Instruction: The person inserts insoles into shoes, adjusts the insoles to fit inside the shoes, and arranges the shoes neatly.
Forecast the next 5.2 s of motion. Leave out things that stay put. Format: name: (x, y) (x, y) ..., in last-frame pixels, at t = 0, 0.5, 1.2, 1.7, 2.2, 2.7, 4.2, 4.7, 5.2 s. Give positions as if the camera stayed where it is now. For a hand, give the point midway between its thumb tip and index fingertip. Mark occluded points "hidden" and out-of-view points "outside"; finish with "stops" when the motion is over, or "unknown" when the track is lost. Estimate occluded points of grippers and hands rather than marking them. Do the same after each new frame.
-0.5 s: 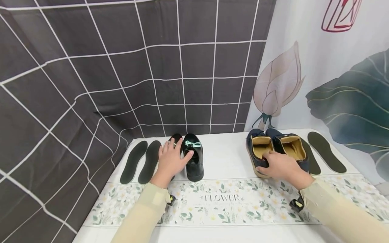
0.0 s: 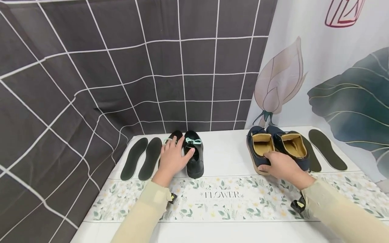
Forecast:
navy shoe with tan lining: (261, 148) (258, 147) (251, 141) (245, 142) (237, 147) (230, 152) (228, 161) stops
left hand: (191, 143) (193, 142) (204, 139) (221, 144) (225, 147) (225, 153) (221, 155) (223, 150) (221, 151)
right hand: (265, 163) (263, 160) (258, 162) (252, 163) (245, 171) (235, 177) (232, 187) stops

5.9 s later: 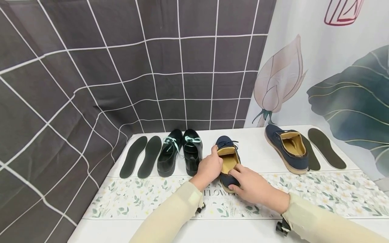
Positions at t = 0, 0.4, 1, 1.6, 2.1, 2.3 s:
right hand: (232, 182) (239, 168) (278, 135) (310, 134) (329, 146) (332, 150)

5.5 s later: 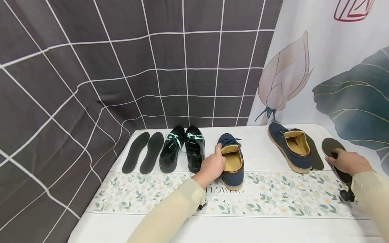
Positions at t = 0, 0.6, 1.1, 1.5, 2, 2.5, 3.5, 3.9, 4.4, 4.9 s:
dark olive insole: (337, 156) (338, 158) (336, 153) (333, 147) (321, 143) (292, 148) (254, 173) (249, 174) (243, 169) (237, 166)

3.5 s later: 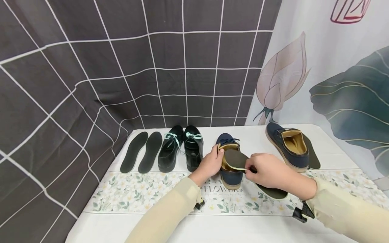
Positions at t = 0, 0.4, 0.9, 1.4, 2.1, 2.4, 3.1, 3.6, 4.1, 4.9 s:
dark olive insole: (253, 172) (248, 173) (241, 167) (236, 165) (233, 165) (234, 165) (230, 163) (229, 162) (230, 161) (227, 158)
right hand: (251, 174) (246, 174) (241, 170) (238, 167) (238, 176) (242, 177) (236, 168) (235, 176) (238, 173) (233, 166)

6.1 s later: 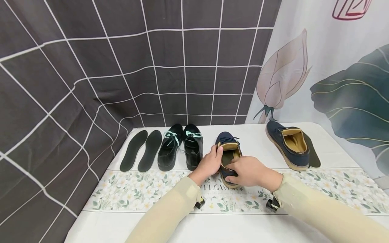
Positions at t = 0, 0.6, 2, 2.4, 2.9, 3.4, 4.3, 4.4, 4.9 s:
navy shoe with tan lining: (229, 158) (229, 158) (238, 151) (242, 150) (251, 147) (261, 144) stops
dark olive insole: (229, 159) (264, 145) stops
left hand: (223, 146) (223, 146) (230, 152) (235, 151) (242, 147) (250, 147) (241, 151) (239, 151) (232, 151)
right hand: (230, 175) (232, 178) (244, 170) (249, 168) (258, 164) (266, 160) (277, 154) (281, 152) (299, 157)

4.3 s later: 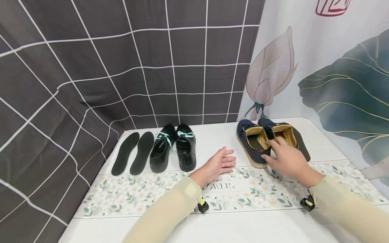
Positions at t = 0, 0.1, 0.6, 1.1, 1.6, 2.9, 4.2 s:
navy shoe with tan lining: (280, 136) (280, 136) (280, 139) (278, 139) (276, 137) (271, 125) (220, 149)
left hand: (233, 149) (231, 149) (224, 150) (220, 151) (218, 152) (217, 155) (221, 155)
right hand: (268, 150) (272, 149) (289, 153) (290, 158) (290, 157) (285, 151) (232, 178)

